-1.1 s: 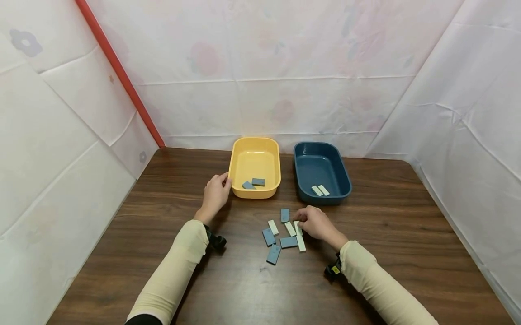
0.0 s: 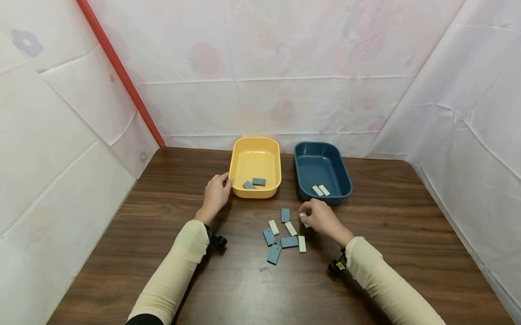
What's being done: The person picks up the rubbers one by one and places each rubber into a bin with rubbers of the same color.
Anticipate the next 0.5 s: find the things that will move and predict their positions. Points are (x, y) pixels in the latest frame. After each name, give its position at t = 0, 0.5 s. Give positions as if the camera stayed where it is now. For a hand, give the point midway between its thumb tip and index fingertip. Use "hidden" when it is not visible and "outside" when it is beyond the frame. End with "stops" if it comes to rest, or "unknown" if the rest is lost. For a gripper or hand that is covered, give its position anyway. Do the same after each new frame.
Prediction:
white rubber: (304, 219) (310, 207)
right hand: (294, 217) (300, 204)

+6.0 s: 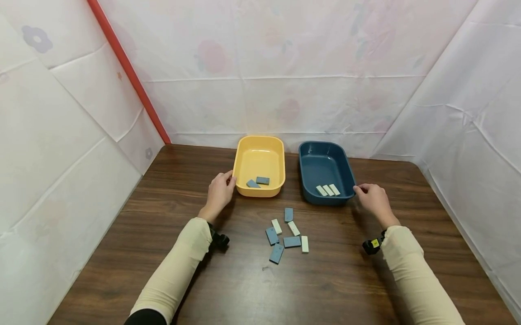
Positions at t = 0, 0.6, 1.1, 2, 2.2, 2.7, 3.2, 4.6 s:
blue-grey rubber: (272, 236) (272, 236) (272, 236) (272, 236) (272, 236) (270, 234) (263, 229) (255, 176)
left hand: (227, 174) (235, 176) (260, 203) (269, 241) (269, 240) (265, 236) (261, 234) (253, 177)

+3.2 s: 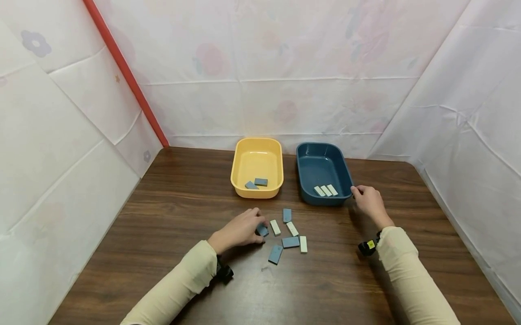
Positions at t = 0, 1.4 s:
blue-grey rubber: (262, 230) (253, 177)
left hand: (259, 235) (251, 178)

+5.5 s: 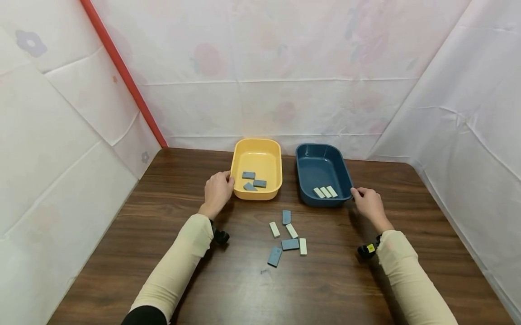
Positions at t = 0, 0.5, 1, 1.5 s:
right hand: (346, 191) (346, 187) (322, 191) (300, 208)

